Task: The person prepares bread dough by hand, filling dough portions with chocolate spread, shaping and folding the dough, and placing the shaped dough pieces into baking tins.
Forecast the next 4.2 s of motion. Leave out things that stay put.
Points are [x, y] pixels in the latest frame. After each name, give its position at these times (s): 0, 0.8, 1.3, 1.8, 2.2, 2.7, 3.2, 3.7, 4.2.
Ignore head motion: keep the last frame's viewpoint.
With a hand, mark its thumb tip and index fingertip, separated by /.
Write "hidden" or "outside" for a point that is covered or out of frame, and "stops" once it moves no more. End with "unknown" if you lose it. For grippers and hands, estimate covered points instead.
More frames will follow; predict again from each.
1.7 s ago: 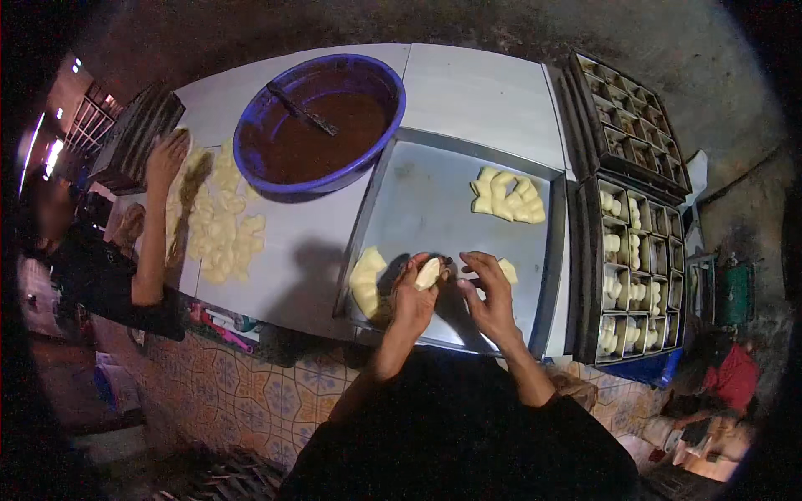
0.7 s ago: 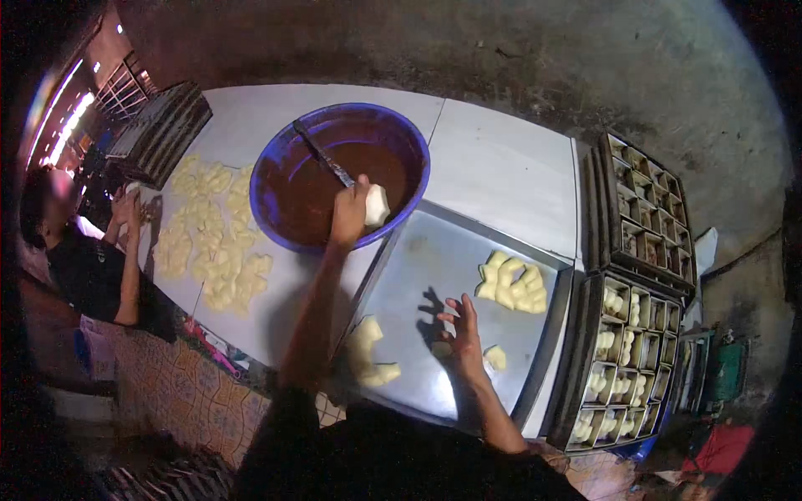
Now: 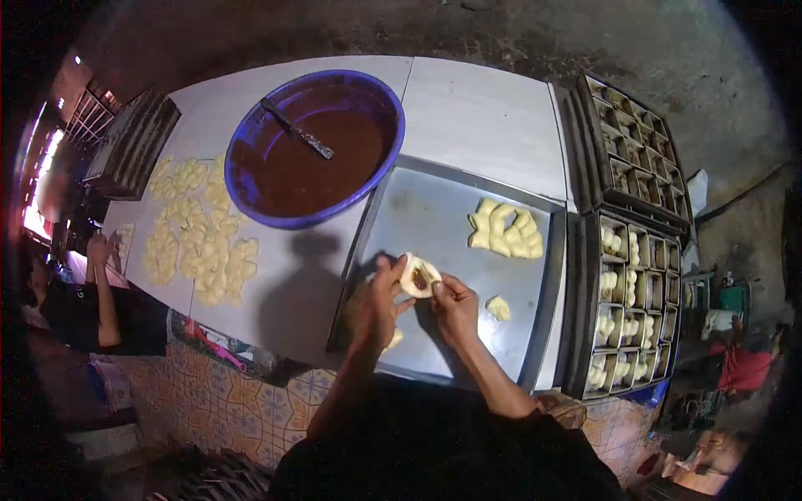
pale dough piece: [419, 277] [433, 338] [441, 294] stops
pale dough piece: [497, 307] [497, 307] [497, 307] [482, 315] [423, 313] [402, 213] [411, 255] [421, 297] [435, 336]
left hand: [376, 255]/[404, 256] [434, 325]/[430, 314] [369, 309]/[366, 298] [404, 320]/[407, 308] [425, 310]/[422, 302] [360, 191]/[403, 192] [385, 169]/[376, 184] [423, 304]/[420, 283] [433, 319]/[427, 311]
right hand: [434, 283]/[428, 272] [441, 316]/[447, 290] [447, 292]/[437, 274] [479, 315]/[479, 300] [440, 300]/[433, 288] [453, 292]/[442, 249] [448, 286]/[447, 262] [435, 310]/[429, 291] [439, 318]/[436, 306]

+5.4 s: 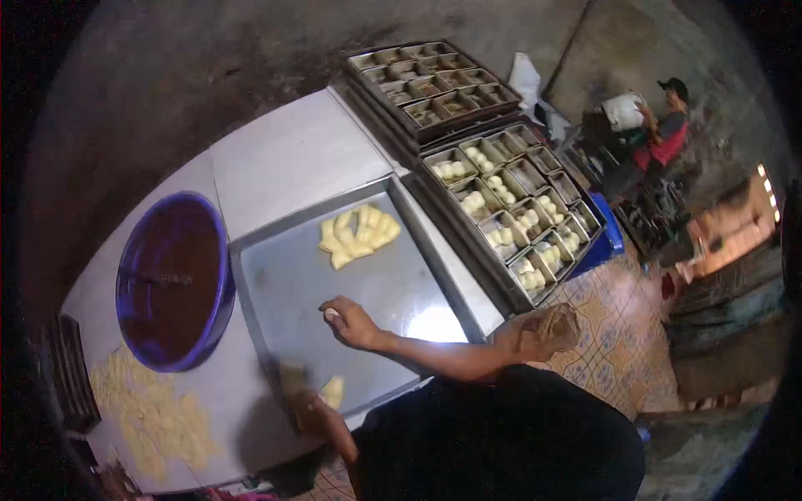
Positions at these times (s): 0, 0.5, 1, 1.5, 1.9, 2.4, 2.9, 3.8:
pale dough piece: [331, 313] [526, 176] [517, 181] hidden hidden hidden hidden hidden
pale dough piece: [333, 318] [528, 182] [520, 188] hidden hidden hidden hidden hidden
small filled dough roll: [331, 316] [525, 180] [516, 186] hidden hidden hidden hidden hidden
strip of dough portions: [296, 382] [296, 382] [296, 382] [297, 385] [317, 375] [342, 360] [397, 322] hidden
left hand: [304, 400]/[301, 400] [290, 404]/[292, 405] [289, 412]/[288, 411] [319, 397]/[290, 394] [317, 387]/[297, 378] [347, 350]/[344, 346] [375, 365]/[320, 323] [343, 373]/[319, 359]
right hand: [322, 318]/[316, 305] [518, 172]/[519, 156] [524, 189]/[521, 179] [334, 356]/[318, 351] [325, 366]/[315, 362] [353, 373]/[337, 341] [390, 319]/[374, 302] [415, 259]/[431, 222]

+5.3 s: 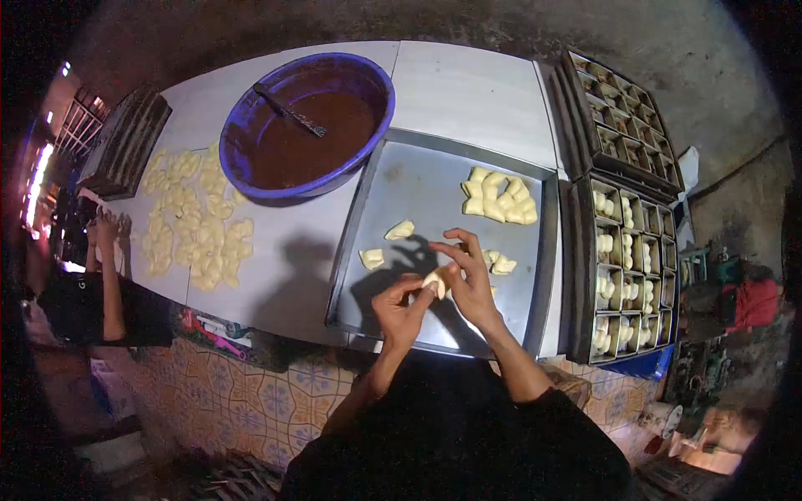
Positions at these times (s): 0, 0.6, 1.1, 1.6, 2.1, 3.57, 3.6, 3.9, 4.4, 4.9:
pale dough piece: [435, 284] [430, 252] [426, 229] [442, 282] [437, 304] hidden hidden [441, 282] stops
pale dough piece: [490, 292] [490, 292] [490, 292] [490, 292] [490, 292] [443, 209] [428, 183] [337, 163] [413, 220] [444, 286]
left hand: [431, 285]/[432, 277] [334, 114]/[337, 141] [407, 215]/[415, 204] [434, 282]/[435, 268] [433, 290]/[425, 283] [368, 218]/[416, 200] [360, 192]/[403, 174] [340, 121]/[342, 161] [373, 184]/[402, 196] [435, 284]/[439, 272]
right hand: [437, 267]/[428, 253] [434, 277]/[450, 219] [439, 240]/[427, 234] [452, 272]/[449, 262] [433, 286]/[429, 267] [445, 261]/[448, 215] [450, 257]/[453, 211] [444, 256]/[449, 219] [437, 240]/[428, 230] [449, 274]/[452, 270]

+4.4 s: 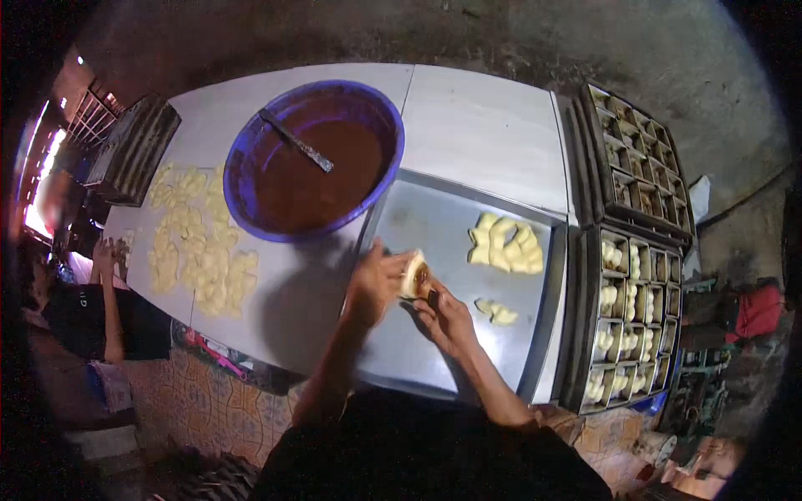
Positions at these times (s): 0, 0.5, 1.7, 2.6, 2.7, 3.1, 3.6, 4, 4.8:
pale dough piece: [415, 277] [442, 340] [439, 316] hidden hidden hidden [441, 319] stops
pale dough piece: [504, 316] [504, 316] [504, 316] [451, 339] [447, 339] [440, 269] [432, 284] [427, 293] [434, 359]
left hand: [376, 237]/[405, 247] [433, 340]/[438, 328] [410, 332]/[403, 305] [446, 339]/[448, 328] [442, 336]/[441, 330] [346, 250]/[402, 249] [378, 171]/[367, 179] [407, 285]/[423, 280] [432, 346]/[418, 312]
right hand: [438, 293]/[431, 278] [447, 331]/[451, 327] [447, 323]/[438, 305] [452, 338]/[452, 324] [456, 319]/[448, 309] [446, 342]/[445, 270] [459, 302]/[463, 264] [440, 307]/[438, 290] [435, 349]/[430, 326]

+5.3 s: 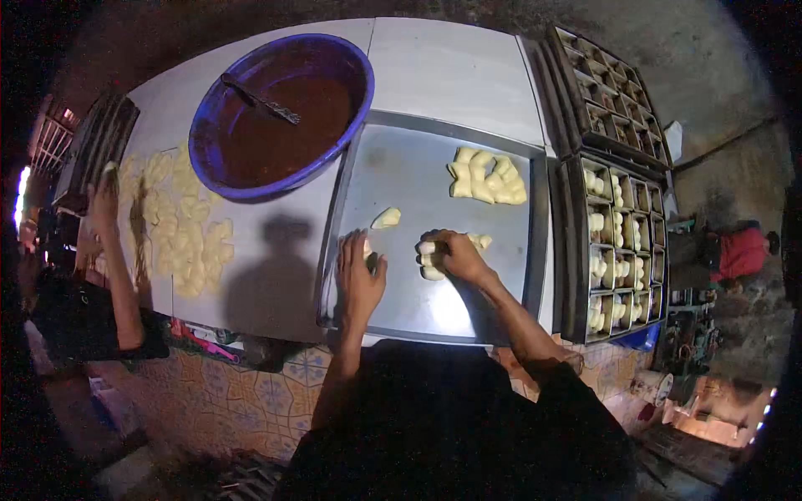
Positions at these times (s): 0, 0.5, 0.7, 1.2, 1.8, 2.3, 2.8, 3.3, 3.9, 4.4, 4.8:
pale dough piece: [432, 272] [429, 242] [500, 266] [633, 189] [639, 204] [639, 204] hidden hidden hidden hidden hidden
pale dough piece: [429, 259] [432, 240] [508, 254] [635, 187] [639, 196] [639, 196] hidden hidden hidden hidden hidden
pale dough piece: [427, 248] [432, 238] [506, 241] [634, 184] [638, 188] [638, 188] hidden hidden hidden hidden hidden
pale dough piece: [367, 250] [348, 239] [321, 254] [430, 255] [451, 264] [475, 274] [342, 128] [415, 209] [432, 248] [444, 278] [451, 266]
left hand: [381, 256]/[367, 232] [349, 248]/[346, 237] [346, 255]/[342, 244] [443, 259]/[438, 240] [487, 260]/[479, 236] [469, 268]/[467, 261] [323, 103]/[340, 116] [358, 158]/[395, 172] [441, 270]/[438, 267] [444, 286]/[422, 252] [421, 274]/[420, 262]
right hand: [439, 254]/[431, 234] [426, 248]/[430, 232] [546, 251]/[526, 228] [636, 183]/[638, 177] [508, 272]/[506, 249] [483, 255]/[463, 245] [448, 244]/[444, 195] [430, 219]/[417, 212] [448, 274]/[443, 260] [446, 281]/[434, 262] [478, 238]/[478, 228]

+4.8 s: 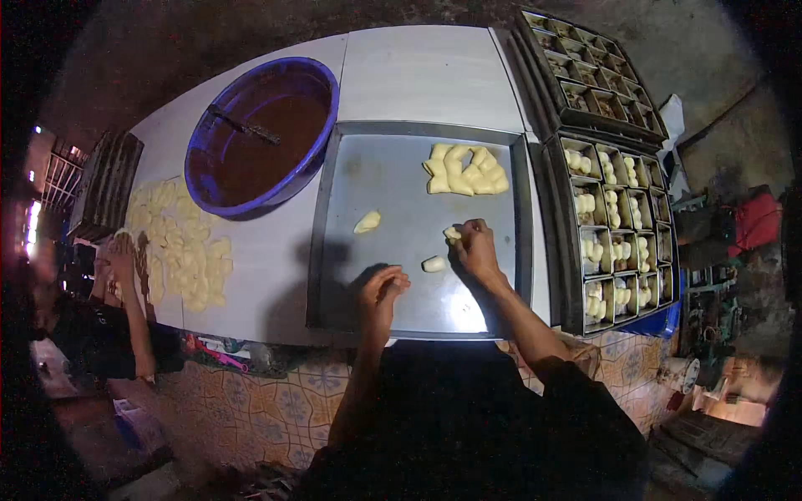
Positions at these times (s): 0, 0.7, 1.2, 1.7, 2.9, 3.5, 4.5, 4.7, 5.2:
pale dough piece: [452, 233] [417, 261] [291, 172] [385, 211] [420, 274] [425, 256] hidden hidden hidden
pale dough piece: [367, 222] [367, 222] [367, 222] [367, 222] [367, 222] [367, 222] [399, 261] [412, 206] hidden
left hand: [395, 276]/[395, 265] [384, 257]/[407, 246] [289, 124]/[304, 158] [368, 207]/[379, 195] [419, 267]/[405, 245] [342, 277]/[336, 266] [376, 257]/[391, 250] [300, 225]/[378, 184] [305, 114]/[313, 146]
right hand: [455, 235]/[455, 226] [400, 269]/[390, 234] [421, 230]/[415, 203] [410, 220]/[404, 215] [420, 260]/[419, 239] [437, 257]/[429, 244] [380, 269]/[370, 243] [411, 243]/[405, 197] [418, 229]/[420, 200]

